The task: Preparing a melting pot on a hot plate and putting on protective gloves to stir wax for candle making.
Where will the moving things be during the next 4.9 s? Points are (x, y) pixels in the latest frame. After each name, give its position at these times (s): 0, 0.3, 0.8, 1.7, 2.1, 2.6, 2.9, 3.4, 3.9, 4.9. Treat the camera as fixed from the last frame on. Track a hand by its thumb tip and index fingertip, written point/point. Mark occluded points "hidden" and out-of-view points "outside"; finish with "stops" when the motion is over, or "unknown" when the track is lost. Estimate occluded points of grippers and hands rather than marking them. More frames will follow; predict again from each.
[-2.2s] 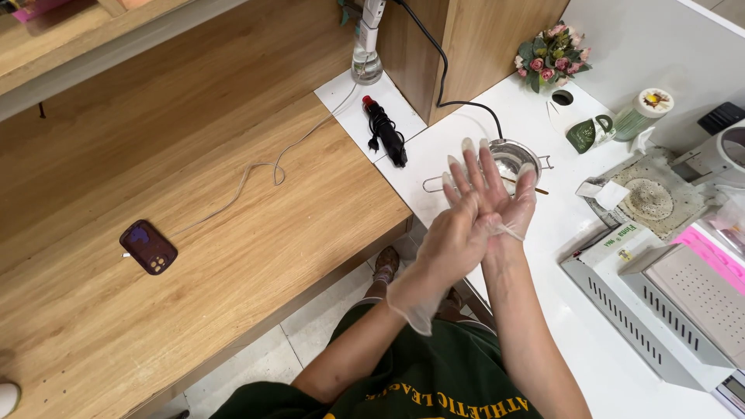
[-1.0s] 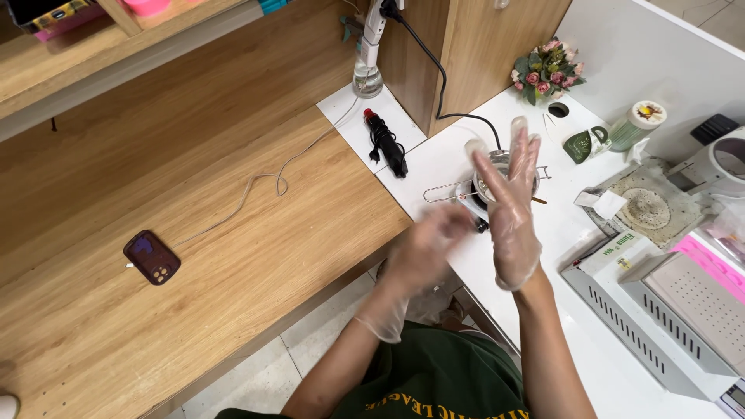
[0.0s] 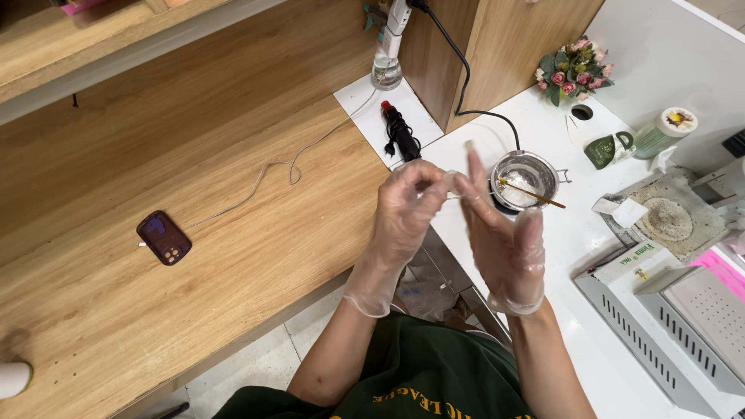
left hand: (446, 186)/(446, 188) (459, 192)/(460, 191) (461, 202)/(466, 179) (483, 210)/(474, 214) (470, 185)/(461, 177) (474, 205)/(464, 205) (465, 199)/(458, 190) (460, 189)/(458, 187) (488, 212)/(484, 219) (469, 199)/(468, 203)
right hand: (541, 217)/(454, 183) (584, 205)/(481, 157) (548, 193)/(456, 186) (536, 208)/(475, 166) (447, 245)/(464, 164) (438, 218)/(491, 155) (564, 184)/(489, 160) (550, 188)/(477, 165) (550, 200)/(509, 156) (582, 199)/(511, 157)

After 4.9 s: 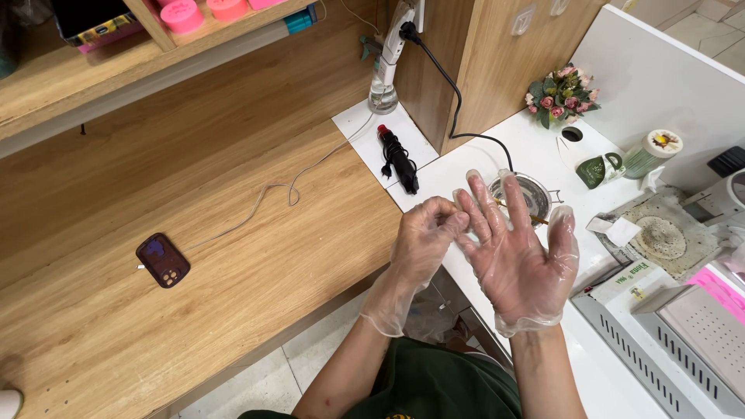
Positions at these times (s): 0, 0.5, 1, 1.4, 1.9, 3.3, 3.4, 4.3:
left hand: (465, 216)/(465, 219) (461, 219)/(453, 193) (478, 223)/(481, 220) (492, 240)/(494, 221) (500, 246)/(479, 285) (552, 240)/(560, 208) (566, 269)/(562, 251) (547, 284)/(545, 287)
right hand: (572, 215)/(504, 176) (581, 204)/(502, 173) (575, 209)/(492, 176) (608, 216)/(512, 167) (627, 220)/(532, 161) (546, 197)/(547, 169) (555, 190)/(549, 164) (676, 202)/(600, 152)

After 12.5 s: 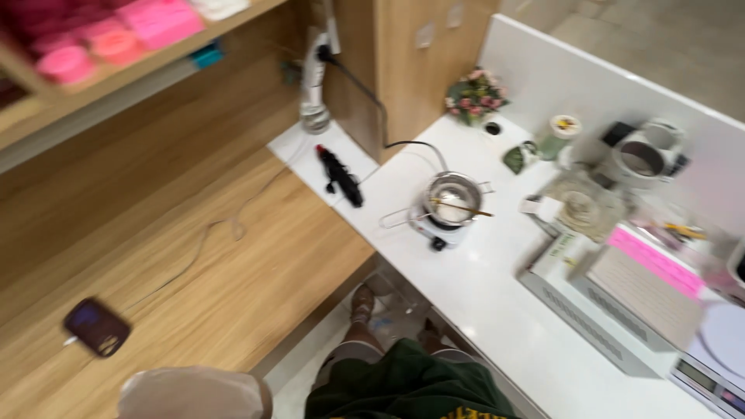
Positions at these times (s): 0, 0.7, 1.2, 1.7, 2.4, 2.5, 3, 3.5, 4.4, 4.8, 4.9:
long gold stirring spoon: (462, 208) (462, 208) (462, 208) (450, 193) (448, 175) (451, 173) (448, 173) stops

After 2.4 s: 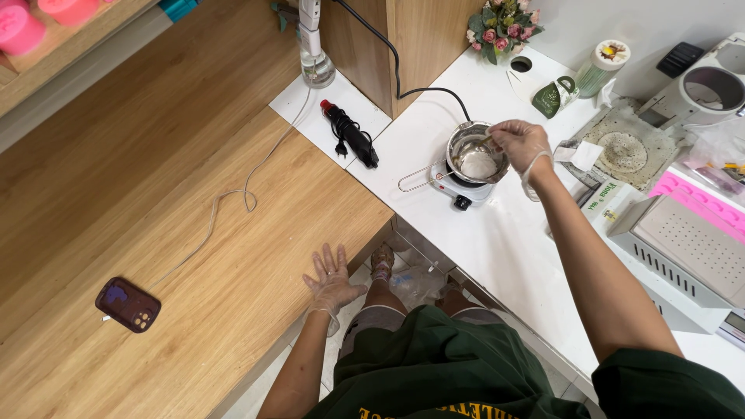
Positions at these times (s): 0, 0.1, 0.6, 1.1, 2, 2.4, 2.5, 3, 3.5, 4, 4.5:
right hand: (494, 134)/(489, 132) (500, 130)/(494, 128) (496, 132)/(490, 129) (494, 133)/(488, 132) (493, 128)/(488, 125) (489, 136)/(483, 135) (492, 134)/(486, 133) (491, 134)/(486, 133) (510, 138)/(506, 135) (504, 153)/(498, 146) (506, 151)/(501, 145)

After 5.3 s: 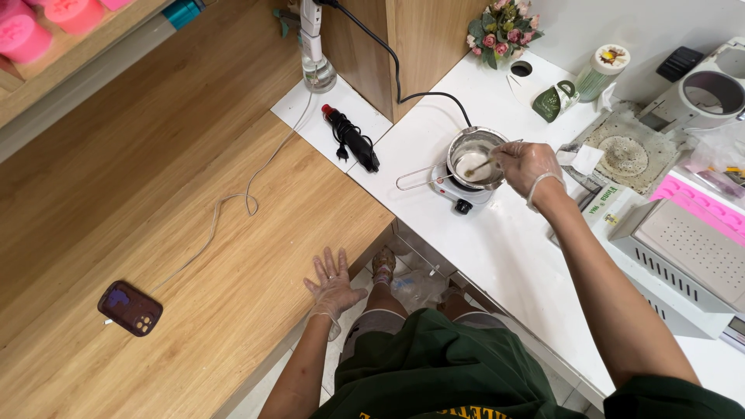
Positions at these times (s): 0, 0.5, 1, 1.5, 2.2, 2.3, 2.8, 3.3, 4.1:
long gold stirring spoon: (484, 163) (499, 163) (488, 152) (496, 166) (512, 163) (512, 168) (507, 177) (519, 165) (518, 168)
right hand: (500, 158)/(496, 153) (511, 158)/(505, 153) (501, 162)/(495, 155) (513, 159)/(507, 153) (527, 166)/(523, 159) (528, 173)/(524, 168) (524, 183)/(521, 176) (538, 160)/(535, 160) (546, 152)/(531, 159)

